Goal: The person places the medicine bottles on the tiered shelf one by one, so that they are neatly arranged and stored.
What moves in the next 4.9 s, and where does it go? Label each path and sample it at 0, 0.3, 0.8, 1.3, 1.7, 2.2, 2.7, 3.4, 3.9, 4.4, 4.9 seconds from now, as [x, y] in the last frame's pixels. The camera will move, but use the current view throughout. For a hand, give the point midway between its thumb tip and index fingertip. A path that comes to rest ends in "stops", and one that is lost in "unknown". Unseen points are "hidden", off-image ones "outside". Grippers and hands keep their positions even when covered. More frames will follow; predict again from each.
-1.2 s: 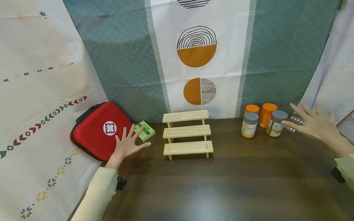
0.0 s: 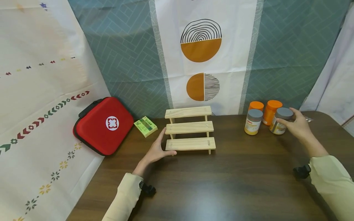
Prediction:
gray-capped bottle with white and gold label: [281, 121] [281, 121] [281, 121] [283, 120] [285, 116] [284, 108] [275, 98] [248, 93] [222, 97] [203, 102] [192, 102]
right hand: [284, 112] [282, 113] [283, 114] [284, 113] [286, 108] [283, 99] [276, 88] [249, 83] [221, 87] [203, 92] [190, 93]

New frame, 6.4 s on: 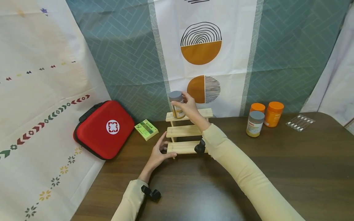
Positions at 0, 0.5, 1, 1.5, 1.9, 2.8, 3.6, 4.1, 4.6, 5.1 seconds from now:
right hand: [174, 96] [174, 97] [182, 96] [199, 101] [212, 103] [244, 104] [260, 106] [260, 109] [257, 112] [256, 114]

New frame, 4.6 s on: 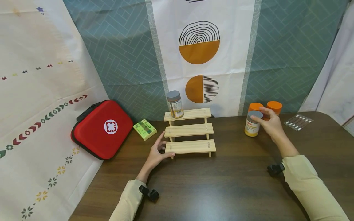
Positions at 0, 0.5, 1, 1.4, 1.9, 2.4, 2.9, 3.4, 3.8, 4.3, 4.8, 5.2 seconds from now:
gray-capped bottle with white and yellow label: [253, 124] [253, 124] [253, 124] [253, 124] [252, 123] [248, 119] [242, 113] [234, 105] [226, 101] [214, 100] [205, 102] [201, 103]
right hand: [255, 112] [254, 114] [253, 114] [252, 114] [251, 114] [248, 109] [243, 101] [234, 93] [225, 88] [213, 88] [202, 91] [197, 92]

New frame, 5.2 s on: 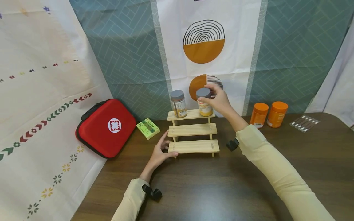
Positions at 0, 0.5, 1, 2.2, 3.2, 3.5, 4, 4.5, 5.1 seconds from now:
right hand: [201, 92] [200, 91] [200, 91] [217, 95] [247, 104] [256, 102] [265, 101] [280, 101] [285, 103]

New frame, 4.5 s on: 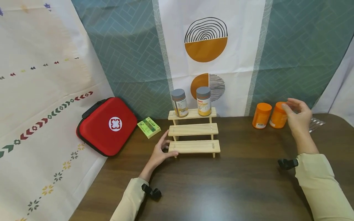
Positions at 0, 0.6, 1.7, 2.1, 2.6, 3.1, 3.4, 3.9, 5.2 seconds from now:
large orange bottle: [279, 115] [279, 115] [282, 115] [282, 116] [282, 115] [281, 115] [284, 114] [289, 110] [280, 101]
right hand: [284, 101] [289, 103] [284, 106] [284, 106] [284, 106] [285, 106] [287, 105] [293, 100] [286, 90]

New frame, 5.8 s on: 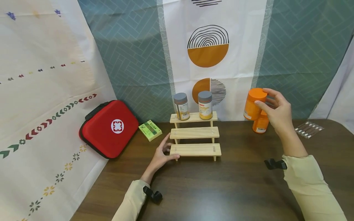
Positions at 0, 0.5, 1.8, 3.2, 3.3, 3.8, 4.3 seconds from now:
large orange bottle: [255, 104] [238, 108] [190, 126] [183, 125] stops
right hand: [258, 95] [239, 99] [187, 118] [181, 117] [182, 117] [188, 120] [199, 123]

